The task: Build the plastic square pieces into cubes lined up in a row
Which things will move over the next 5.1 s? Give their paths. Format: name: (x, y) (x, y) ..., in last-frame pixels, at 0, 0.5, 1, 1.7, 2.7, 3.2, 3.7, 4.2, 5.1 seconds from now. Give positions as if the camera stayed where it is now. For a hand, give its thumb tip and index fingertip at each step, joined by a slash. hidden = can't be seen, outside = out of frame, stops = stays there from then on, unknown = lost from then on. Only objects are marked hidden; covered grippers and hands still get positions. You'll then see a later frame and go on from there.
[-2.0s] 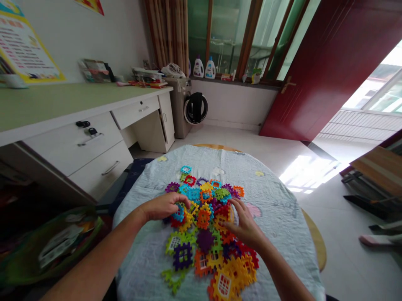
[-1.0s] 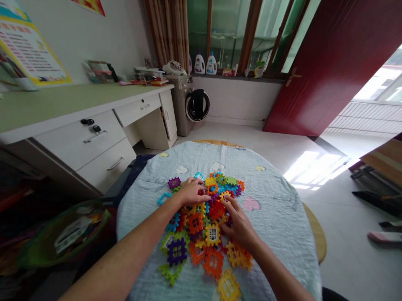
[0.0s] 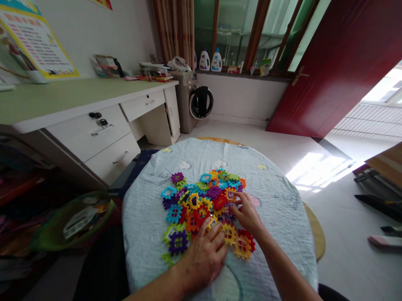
green plastic triangle piece: (170, 260) (170, 260) (170, 260) (170, 260) (174, 253) (174, 264) stops
left hand: (225, 264)/(228, 249) (198, 203)/(192, 185) (216, 213)/(214, 182) (191, 194)/(200, 184) (200, 227)/(195, 198) (185, 199)/(184, 190) (201, 258)/(193, 210) (201, 228)/(194, 203) (209, 182)/(206, 169)
right hand: (233, 206)/(232, 196) (231, 209)/(233, 196) (226, 207)/(228, 193) (238, 202)/(232, 196) (209, 191)/(202, 181) (228, 189)/(220, 184) (221, 190)/(227, 178) (210, 200)/(202, 191) (236, 223)/(236, 194)

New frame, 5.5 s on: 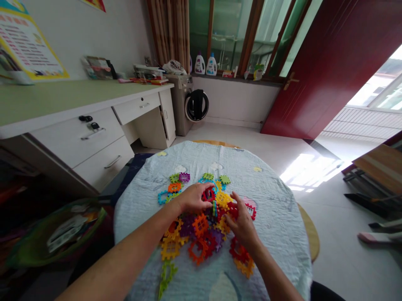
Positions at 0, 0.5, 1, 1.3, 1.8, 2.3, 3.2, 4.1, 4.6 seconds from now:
pile of colorful plastic building pieces: (202, 217) (201, 220) (201, 220) (202, 220) (204, 223) (202, 225) (202, 226) (204, 232) (205, 233)
left hand: (210, 206)/(215, 187) (183, 265)/(185, 217) (173, 216)/(182, 199) (196, 187)/(201, 179) (215, 200)/(220, 187) (183, 200)/(195, 189) unknown
right hand: (228, 215)/(232, 193) (226, 222)/(232, 199) (227, 234)/(217, 220) (230, 225)/(223, 213) (234, 222)/(227, 209) (232, 225)/(225, 211) (237, 221)/(231, 210) (229, 228)/(225, 212) (247, 215)/(244, 211)

